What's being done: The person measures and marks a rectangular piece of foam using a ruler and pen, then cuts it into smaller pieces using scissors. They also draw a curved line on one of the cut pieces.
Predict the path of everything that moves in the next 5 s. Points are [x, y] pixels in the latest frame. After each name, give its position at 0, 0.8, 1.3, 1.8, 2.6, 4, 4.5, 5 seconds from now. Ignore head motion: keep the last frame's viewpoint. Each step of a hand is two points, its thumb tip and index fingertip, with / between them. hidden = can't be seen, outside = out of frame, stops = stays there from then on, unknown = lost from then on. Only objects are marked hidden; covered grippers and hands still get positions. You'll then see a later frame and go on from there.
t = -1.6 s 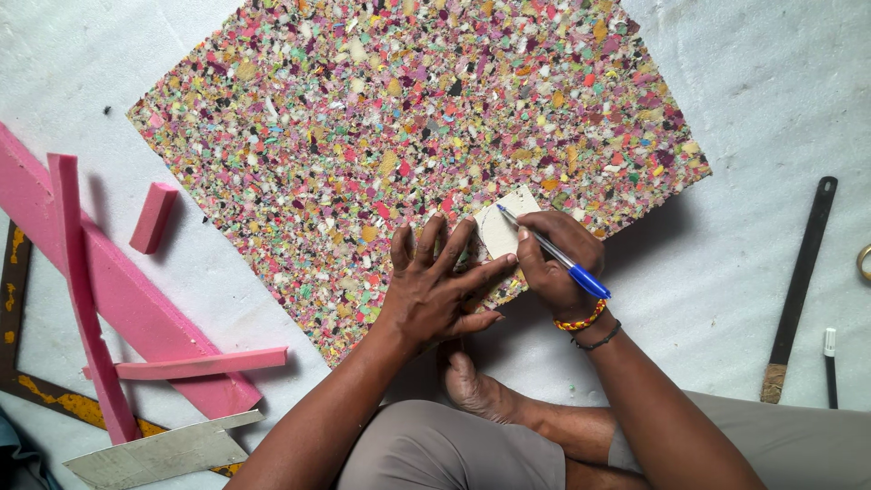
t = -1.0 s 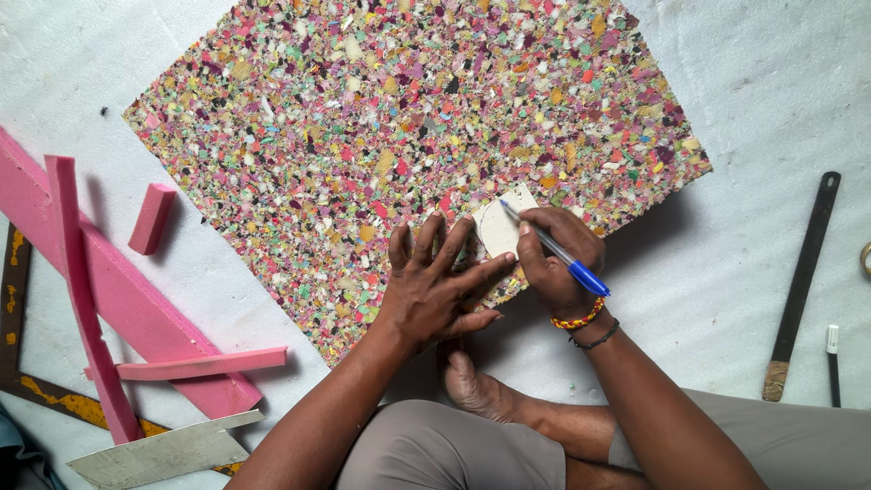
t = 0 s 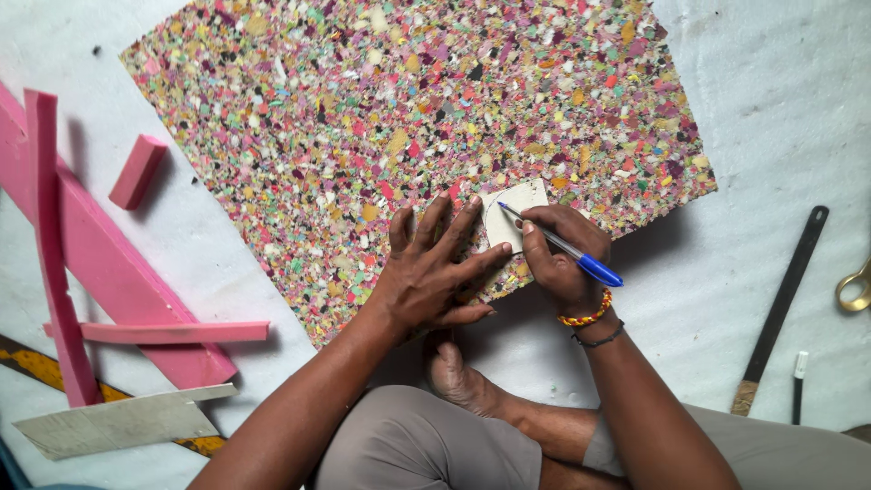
blue ballpoint pen: [559, 244] [566, 249] [567, 252] [570, 253] [569, 256] [571, 251] [569, 247] [578, 239]
right hand: [532, 221]/[530, 211] [534, 228]/[528, 220] [534, 234]/[528, 227] [536, 238]/[527, 232] [536, 245]/[528, 240] [537, 235]/[529, 231] [539, 226]/[533, 219] [551, 215]/[546, 206]

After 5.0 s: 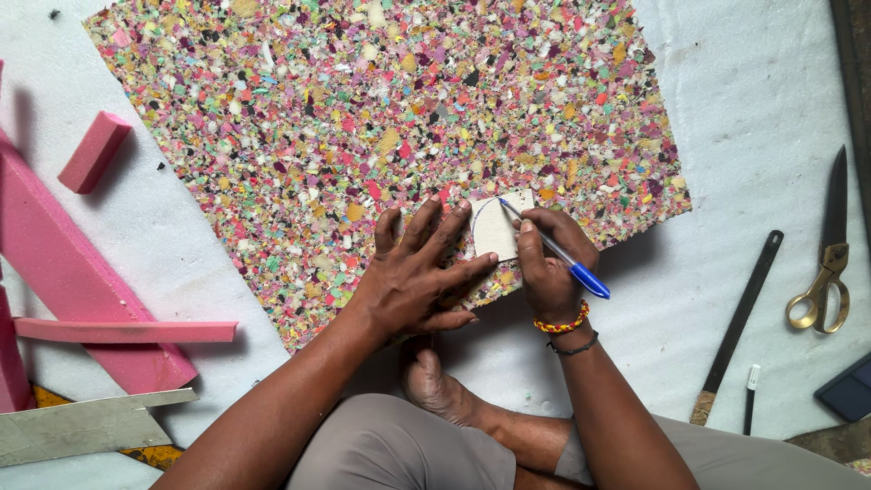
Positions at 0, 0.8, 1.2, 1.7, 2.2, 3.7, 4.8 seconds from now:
blue ballpoint pen: [553, 248] [540, 256] [656, 283] [618, 265] [634, 276] [697, 336] [658, 260]
small square off-white card piece: [504, 225] [497, 239] [495, 244] [482, 243] [486, 226] [616, 323] outside
left hand: [475, 319]/[495, 257] [466, 257]/[457, 193] [532, 335]/[522, 268] [520, 329]/[490, 298] [499, 267]/[436, 234] [639, 363]/[646, 316] outside
right hand: [528, 224]/[524, 215] [506, 247]/[531, 211] [647, 282]/[660, 271] [627, 277]/[620, 248] [604, 293]/[614, 264] [675, 318]/[651, 312] [675, 242]/[664, 225]

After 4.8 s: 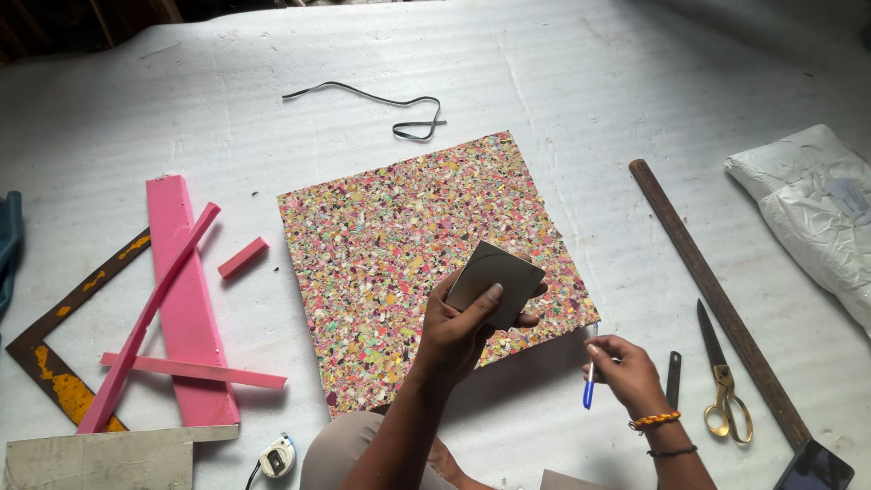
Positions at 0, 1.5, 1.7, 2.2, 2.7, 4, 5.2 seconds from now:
blue ballpoint pen: [591, 370] [688, 422] [677, 444] [605, 446] [640, 421] [568, 385] [564, 385]
small square off-white card piece: [495, 284] [596, 337] [573, 349] [564, 343] [544, 319] [530, 353] [522, 345]
left hand: [496, 287]/[513, 272] [543, 306]/[617, 279] [502, 302]/[600, 298] [478, 296]/[590, 301] [469, 282]/[567, 288] [475, 314]/[550, 329] [468, 317]/[533, 319]
right hand: [593, 351]/[587, 346] [688, 422]/[661, 368] [670, 436]/[660, 396] [584, 430]/[583, 405] [611, 402]/[606, 375] [551, 375]/[554, 349] [525, 386]/[549, 346]

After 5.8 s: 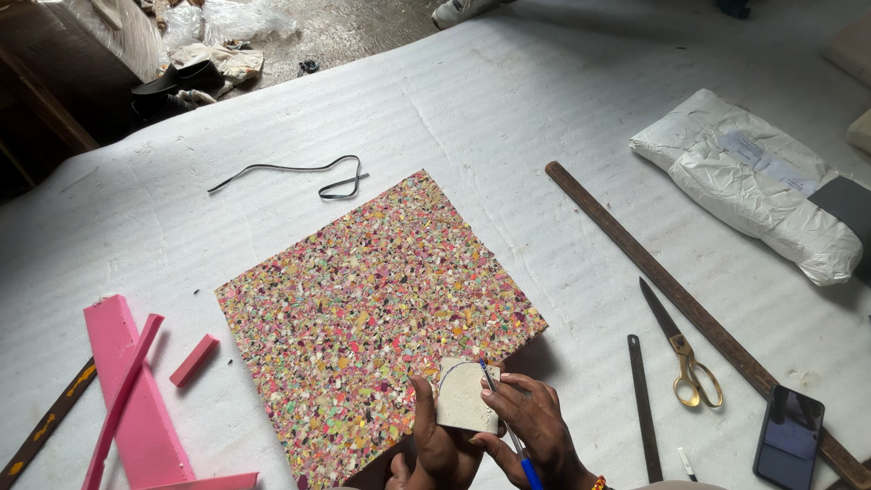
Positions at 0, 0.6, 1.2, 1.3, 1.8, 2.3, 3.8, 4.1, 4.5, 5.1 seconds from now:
blue ballpoint pen: [512, 429] [571, 413] [553, 474] [555, 473] [550, 469] [550, 472] [536, 464] [537, 463] [538, 463] [532, 468]
small square off-white card piece: [470, 395] [467, 396] [485, 412] [490, 412] [493, 416] [493, 418] [483, 420] [482, 420] [480, 422] [476, 424]
left hand: [409, 381]/[478, 368] [412, 379]/[477, 359] [424, 395]/[492, 371] [427, 397]/[496, 376] [432, 398]/[503, 380] [433, 400]/[504, 383] [425, 402]/[490, 385] [425, 402]/[488, 386] [427, 405]/[484, 388] [426, 405]/[480, 389]
right hand: [476, 439]/[486, 391] [552, 399]/[539, 367] [522, 463]/[507, 438] [525, 459]/[511, 433] [520, 455]/[508, 429] [519, 458]/[508, 432] [508, 452]/[498, 424] stops

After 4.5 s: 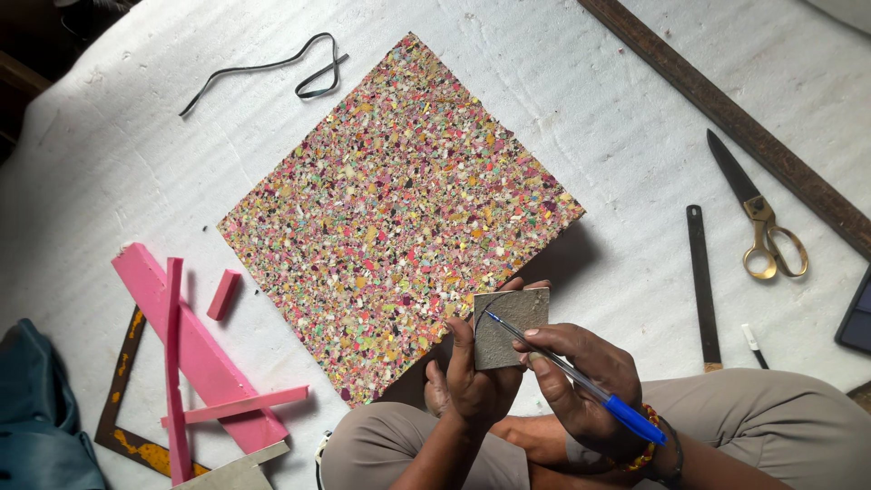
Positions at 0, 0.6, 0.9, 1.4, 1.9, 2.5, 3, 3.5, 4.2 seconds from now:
blue ballpoint pen: [576, 377] [569, 383] [582, 376] [583, 379] [568, 396] [573, 386] [571, 391] [571, 396] [565, 389]

